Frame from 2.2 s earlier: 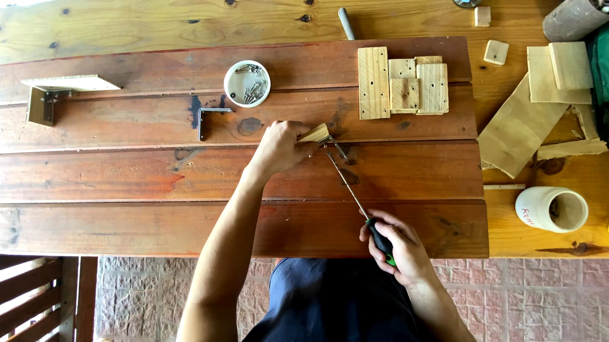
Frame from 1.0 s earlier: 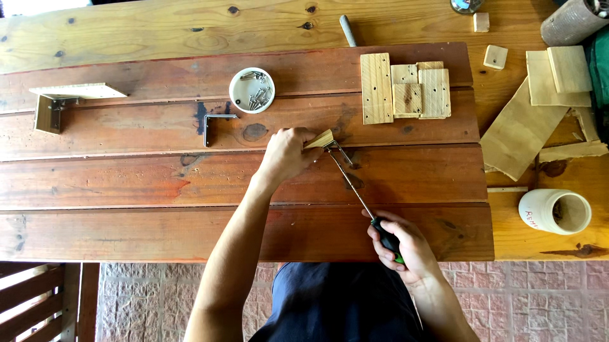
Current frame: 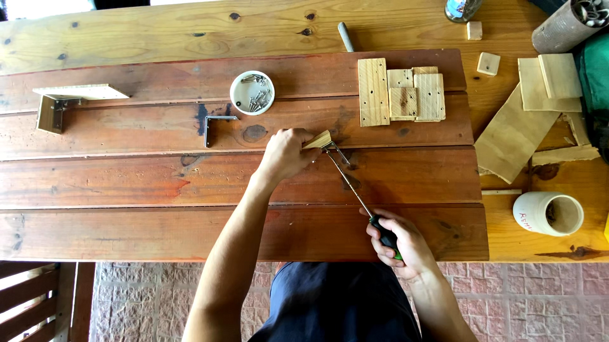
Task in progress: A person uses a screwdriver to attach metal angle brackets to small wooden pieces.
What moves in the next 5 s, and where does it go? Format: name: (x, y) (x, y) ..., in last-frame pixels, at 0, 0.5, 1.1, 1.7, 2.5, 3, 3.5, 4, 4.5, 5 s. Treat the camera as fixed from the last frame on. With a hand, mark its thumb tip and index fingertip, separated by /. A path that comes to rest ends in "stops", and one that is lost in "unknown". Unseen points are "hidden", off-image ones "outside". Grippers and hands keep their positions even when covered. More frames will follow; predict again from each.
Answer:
screwdriver with black and green handle: (367, 210) (371, 210) (375, 203) (372, 202) (374, 202) (373, 204) (374, 202) (376, 197) (413, 198) (423, 185)
small wooden plank with holes: (317, 141) (319, 142) (319, 140) (319, 140) (317, 138) (317, 138) (317, 138) (318, 139) (320, 144) (351, 168)
metal angle bracket: (335, 146) (338, 147) (337, 145) (337, 144) (335, 143) (335, 143) (336, 143) (337, 144) (339, 148) (370, 170)
left hand: (316, 150)/(310, 148) (318, 151)/(314, 150) (316, 152)/(312, 146) (317, 151)/(313, 145) (317, 149)/(306, 149) (317, 149)/(306, 149) (317, 149)/(307, 149) (317, 151)/(310, 149) (322, 155)/(314, 154) (357, 181)/(346, 178)
right hand: (378, 221)/(359, 212) (377, 224)/(366, 209) (383, 218)/(381, 203) (381, 219)/(382, 201) (380, 218)/(384, 202) (380, 215)/(385, 201) (383, 215)/(386, 201) (390, 211)/(383, 203) (414, 216)/(421, 206) (400, 204)/(408, 194)

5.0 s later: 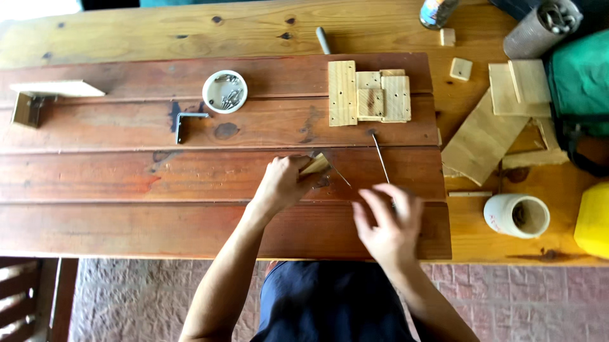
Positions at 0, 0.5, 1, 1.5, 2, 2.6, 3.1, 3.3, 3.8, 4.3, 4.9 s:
screwdriver with black and green handle: (387, 181) (387, 181) (387, 181) (387, 181) (387, 181) (387, 181) (387, 181) (387, 181) (394, 195) (380, 224) (354, 237)
small wooden plank with holes: (315, 165) (288, 172) (250, 150) (240, 146) (245, 149) (268, 154) (338, 155) (336, 156) (327, 162) (327, 162) (320, 158)
metal angle bracket: (333, 167) (307, 171) (269, 156) (254, 155) (258, 158) (282, 159) (353, 162) (353, 160) (352, 159) stops
small silver screw: (286, 147) (273, 141) (257, 135) (215, 88) (211, 91) hidden hidden hidden hidden hidden hidden
left hand: (321, 177)/(311, 174) (293, 186)/(292, 171) (250, 161)/(255, 153) (245, 148)/(233, 152) (240, 155)/(238, 154) (261, 160)/(264, 158) (331, 164)/(334, 156) (334, 164)/(337, 151) (391, 225)/(389, 218) (319, 186)/(319, 183) (317, 166)/(306, 172)
right hand: (360, 200)/(366, 190) (309, 186)/(304, 185) (265, 136)/(260, 129) (220, 86)/(213, 84) (222, 88)/(210, 88) (285, 169)/(286, 152) (358, 183)/(357, 176) (361, 181)/(362, 175) (394, 213)/(408, 196) (396, 241)/(384, 221) (362, 257)/(356, 238)

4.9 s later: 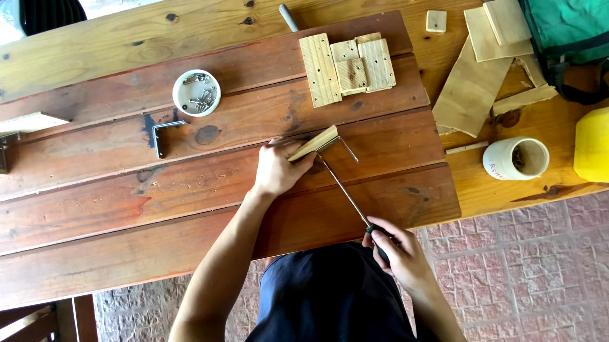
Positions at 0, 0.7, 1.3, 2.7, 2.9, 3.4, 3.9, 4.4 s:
screwdriver with black and green handle: (363, 217) (335, 206) (344, 204) (339, 199) (341, 201) (342, 201) (340, 200) (360, 188)
small wooden plank with holes: (312, 143) (272, 134) (280, 138) (276, 133) (278, 134) (276, 133) (277, 134) (283, 135)
metal angle bracket: (340, 138) (301, 119) (307, 125) (303, 120) (303, 121) (302, 120) (304, 120) (309, 124)
small silver screw: (318, 154) (287, 144) (291, 147) (282, 144) (286, 146) (285, 144) (284, 143) hidden
left hand: (311, 152)/(300, 161) (279, 145)/(267, 155) (282, 146)/(278, 147) (279, 144)/(276, 141) (280, 145)/(277, 142) (279, 144)/(274, 149) (280, 145)/(277, 146) (285, 147)/(279, 147)
right hand: (375, 234)/(365, 216) (349, 217)/(330, 217) (356, 214)/(335, 211) (345, 212)/(347, 201) (348, 214)/(343, 223) (347, 213)/(347, 199) (340, 213)/(342, 202) (364, 204)/(368, 191)

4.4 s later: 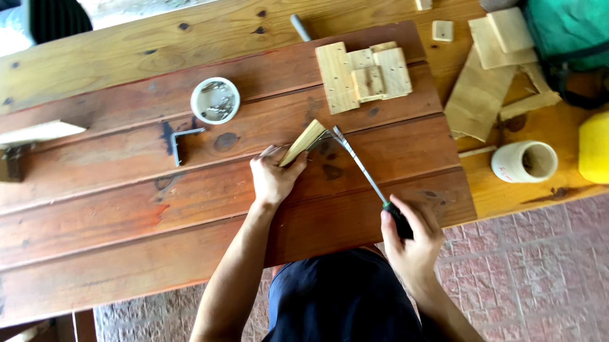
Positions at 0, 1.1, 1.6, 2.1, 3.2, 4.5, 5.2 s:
screwdriver with black and green handle: (380, 194) (425, 164) stops
small wooden plank with holes: (302, 143) (342, 172) (316, 185) (306, 188) (306, 188) (304, 174) (338, 89)
metal angle bracket: (327, 131) (375, 162) (360, 155) stops
small silver screw: hidden (308, 151) (308, 151) (306, 149) (204, 116) hidden hidden
left hand: (303, 154)/(297, 154) (344, 178)/(336, 160) (315, 193)/(306, 168) (288, 177)/(284, 160) (231, 167)/(230, 164) (286, 188)/(278, 159) (325, 128)/(324, 71)
right hand: (387, 209)/(391, 196) (387, 183)/(387, 178) (378, 166)/(375, 162) (304, 155)/(304, 145) (208, 113)/(206, 113) (324, 194)/(329, 169) (328, 121)/(358, 107)

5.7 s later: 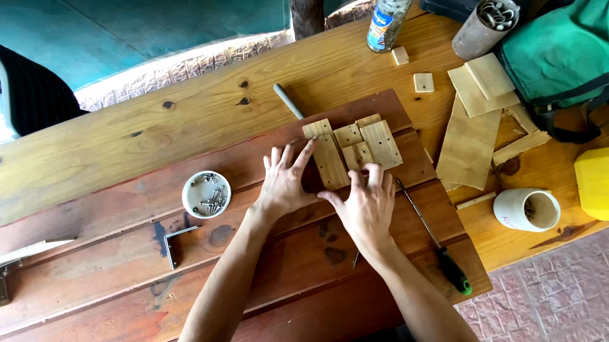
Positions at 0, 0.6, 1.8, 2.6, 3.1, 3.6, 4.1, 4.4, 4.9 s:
metal angle bracket: (357, 256) (357, 256) (321, 267) (186, 277) (169, 252) (166, 243) stops
left hand: (323, 201)/(315, 136) (327, 201)/(309, 140) (323, 293)/(319, 287) (194, 310)/(194, 307) (170, 293)/(163, 284) (174, 276)/(159, 266) (170, 273)/(163, 265) (168, 273)/(163, 265) (162, 276)/(156, 272)
right hand: (322, 195)/(352, 179) (346, 191)/(353, 187) (353, 267)/(342, 261) (222, 265)/(215, 264) (210, 238)/(207, 237) (199, 234)/(194, 229) (193, 230)/(190, 230) (191, 229)/(188, 229) (198, 230)/(193, 229)

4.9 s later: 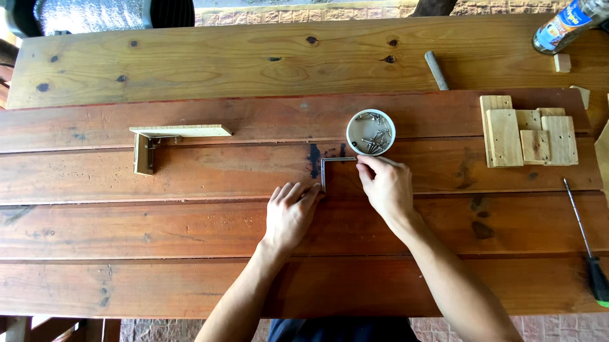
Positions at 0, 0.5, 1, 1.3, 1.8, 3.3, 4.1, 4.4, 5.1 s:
L-shaped wooden assembly with bracket: (164, 135) (164, 135) (164, 135) (164, 135) (164, 135) (210, 158) (430, 259) (460, 247) (479, 211)
left hand: (323, 193)/(319, 187) (329, 228)/(327, 217) (321, 253)/(315, 248) (278, 257)/(270, 256) (144, 222)/(135, 208) (181, 198)/(172, 171) (396, 294)/(392, 265) (421, 285)/(417, 255) (458, 260)/(444, 237)
right hand: (362, 163)/(357, 160) (374, 220)/(371, 214) (349, 257)/(349, 249) (317, 258)/(318, 249) (224, 227)/(228, 218) (276, 174)/(276, 164) (485, 281)/(494, 274) (516, 268)/(522, 263) (532, 213)/(532, 204)

